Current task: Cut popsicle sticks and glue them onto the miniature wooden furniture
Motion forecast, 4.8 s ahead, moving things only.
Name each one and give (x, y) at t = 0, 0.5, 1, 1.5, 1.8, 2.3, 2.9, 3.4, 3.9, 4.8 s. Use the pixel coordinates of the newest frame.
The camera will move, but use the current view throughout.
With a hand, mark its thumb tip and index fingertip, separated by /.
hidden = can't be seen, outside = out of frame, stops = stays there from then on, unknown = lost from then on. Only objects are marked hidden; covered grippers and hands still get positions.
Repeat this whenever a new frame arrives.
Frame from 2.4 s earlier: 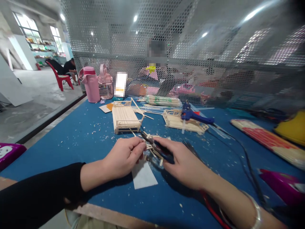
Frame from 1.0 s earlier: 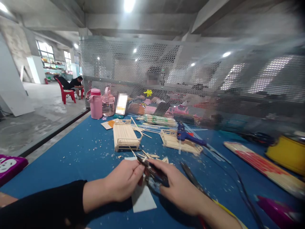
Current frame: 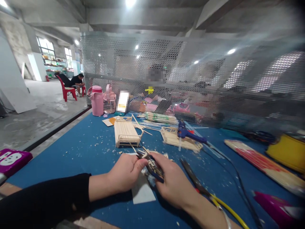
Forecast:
dark blue-handled cutting pliers: (152, 165) (152, 165) (155, 158) (155, 161) (156, 160) (154, 159) (167, 148) (158, 161) (157, 160) (155, 164)
long thin wooden stick: (136, 152) (136, 152) (139, 154) (137, 151) (138, 149) (140, 151) (137, 138) (140, 143) (143, 150) (137, 151)
left hand: (146, 158)/(134, 171) (147, 157)/(134, 171) (143, 144)/(146, 168) (152, 149)/(140, 165) (148, 150)/(142, 162) (144, 158)/(133, 158) (137, 133)/(136, 146) (146, 142)/(144, 148) (151, 151)/(149, 149) (147, 153)/(138, 168)
right hand: (155, 173)/(143, 155) (158, 173)/(148, 154) (166, 159)/(156, 145) (160, 161)/(154, 148) (162, 164)/(154, 148) (163, 161)/(155, 147) (169, 159)/(163, 136) (159, 173)/(148, 146) (158, 172)/(144, 149) (155, 173)/(141, 155)

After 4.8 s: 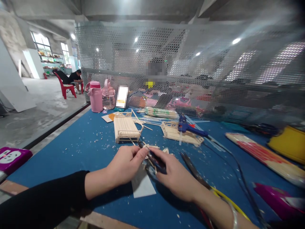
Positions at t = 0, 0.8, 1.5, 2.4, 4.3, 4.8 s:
dark blue-handled cutting pliers: (155, 159) (158, 157) (158, 159) (168, 145) stops
long thin wooden stick: (137, 146) (137, 144) (135, 143) (138, 146) (135, 144) (130, 140)
left hand: (147, 148)/(138, 163) (148, 147)/(136, 160) (144, 146)/(143, 156) (136, 147)/(137, 151) (130, 154)/(130, 161) (130, 155)/(130, 161)
right hand: (155, 168)/(141, 150) (161, 164)/(154, 143) (158, 173)/(141, 156) (170, 154)/(167, 136) unknown

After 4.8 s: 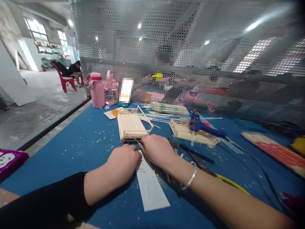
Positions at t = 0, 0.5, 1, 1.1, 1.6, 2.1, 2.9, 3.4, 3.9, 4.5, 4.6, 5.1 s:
long thin wooden stick: (136, 141) (132, 141) (143, 148) (151, 153) (172, 142) (154, 136) stops
left hand: (137, 158)/(136, 164) (137, 163)/(135, 169) (136, 163)/(135, 169) (136, 163)/(135, 169) (138, 160)/(139, 164) (137, 160)/(138, 164) (139, 161)/(139, 164) (143, 163)/(142, 164) (151, 186)/(144, 159) (129, 156)/(139, 156) (130, 156)/(140, 159) (135, 161)/(138, 163)
right hand: (144, 144)/(144, 148) (149, 151)/(148, 151) (163, 156)/(163, 160) (178, 165)/(178, 171) (189, 164)/(192, 172) (165, 154)/(162, 158) (158, 155)/(154, 158) (164, 151)/(160, 154) (164, 166)/(156, 170) (163, 172)/(158, 177) (162, 173)/(157, 178) (166, 181)/(158, 188)

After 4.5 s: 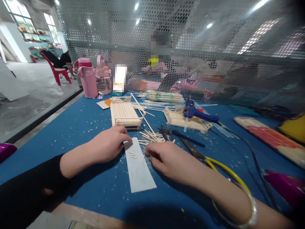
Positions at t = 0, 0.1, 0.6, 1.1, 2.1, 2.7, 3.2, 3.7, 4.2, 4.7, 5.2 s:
white sandpaper strip: (139, 166) (139, 167) (141, 170) (150, 165) (148, 164) (146, 169) (146, 163) (115, 153) (113, 157) (116, 166) (142, 169)
short cut wooden stick piece: (143, 158) (142, 160) (145, 164) (151, 158) (152, 159) (150, 164) (150, 157) (123, 147) (120, 151) (123, 159) (144, 163)
left hand: (122, 143)/(132, 143) (122, 143)/(133, 146) (127, 148)/(131, 149) (134, 146)/(137, 147) (135, 148)/(137, 139) (140, 151)/(137, 136) (138, 150)/(137, 132) (115, 137)/(114, 123) (113, 141)/(112, 126) (116, 150)/(115, 132) (134, 155)/(132, 136)
right hand: (155, 156)/(149, 161) (153, 157)/(148, 162) (157, 164)/(149, 170) (162, 156)/(156, 162) (164, 160)/(161, 163) (163, 160)/(159, 163) (160, 146)/(155, 147) (138, 166)/(134, 167) (138, 165)/(128, 154) (152, 175)/(141, 159) (153, 147)/(158, 153)

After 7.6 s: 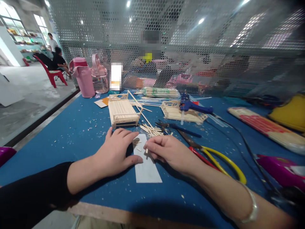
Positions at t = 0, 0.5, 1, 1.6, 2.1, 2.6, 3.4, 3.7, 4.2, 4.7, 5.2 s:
short cut wooden stick piece: (146, 151) (149, 142) hidden hidden (149, 133) (147, 155) hidden hidden hidden hidden hidden
left hand: (142, 159)/(139, 135) (141, 145)/(140, 143) (136, 152)/(135, 131) (138, 157)/(135, 121) (136, 156)/(136, 123) (139, 156)/(135, 133) (145, 173)/(140, 128) (145, 173)/(140, 129) (146, 176)/(141, 131) stops
right hand: (143, 143)/(149, 154) (144, 139)/(150, 149) (138, 142)/(134, 145) (136, 143)/(136, 148) (152, 133)/(146, 133) (148, 150)/(150, 155) (147, 153)/(154, 164) (147, 154)/(152, 164) (146, 153)/(149, 160) stops

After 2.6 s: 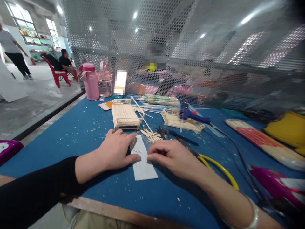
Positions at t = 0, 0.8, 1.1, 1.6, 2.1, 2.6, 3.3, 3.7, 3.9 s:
short cut wooden stick piece: (148, 158) hidden hidden hidden hidden hidden (158, 141) (155, 144) (150, 150)
left hand: (140, 159)/(137, 136) (145, 176)/(142, 133) (145, 176)/(141, 133) (145, 179)/(143, 135) (145, 177)/(142, 135) (145, 178)/(142, 137) (150, 179)/(141, 140) (146, 149)/(145, 149) (150, 149)/(149, 156)
right hand: (149, 154)/(150, 159) (148, 156)/(154, 168) (147, 158)/(152, 167) (147, 157)/(149, 164) (147, 157)/(148, 163) (147, 157)/(149, 165) (158, 137)/(155, 141) (156, 142)/(154, 144) (149, 146)/(148, 151)

